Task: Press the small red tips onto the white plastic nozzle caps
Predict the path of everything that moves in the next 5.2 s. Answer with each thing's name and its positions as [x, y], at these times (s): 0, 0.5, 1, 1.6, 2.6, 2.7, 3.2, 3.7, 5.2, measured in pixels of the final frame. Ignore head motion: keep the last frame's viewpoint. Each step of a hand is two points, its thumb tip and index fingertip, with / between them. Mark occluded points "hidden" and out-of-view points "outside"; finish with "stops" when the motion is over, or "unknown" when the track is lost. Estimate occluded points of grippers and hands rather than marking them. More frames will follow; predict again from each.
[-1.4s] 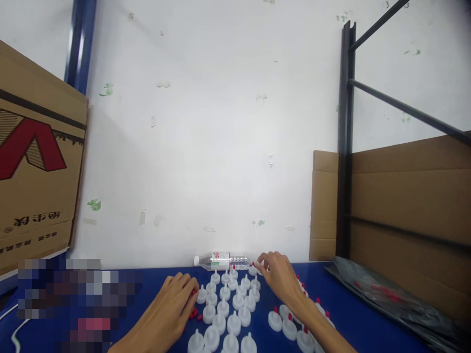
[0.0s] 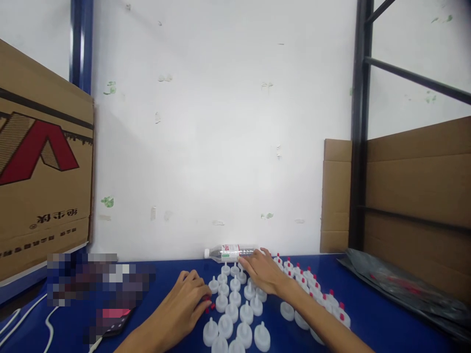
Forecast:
white plastic nozzle cap: [242, 267] [243, 263] [219, 292] [231, 254] hidden hidden hidden [266, 253] [264, 255]
left hand: [211, 299]/[212, 304] [207, 277]/[211, 285] [214, 285]/[212, 297] [205, 283]/[203, 292] [204, 295]/[209, 299] [203, 295]/[205, 304] [204, 295]/[205, 304] [206, 298]/[207, 305] [210, 291]/[210, 303]
right hand: [241, 258]/[246, 274] [237, 260]/[240, 257] [215, 303]/[212, 286] [225, 243]/[228, 255] [244, 261]/[245, 253] unknown

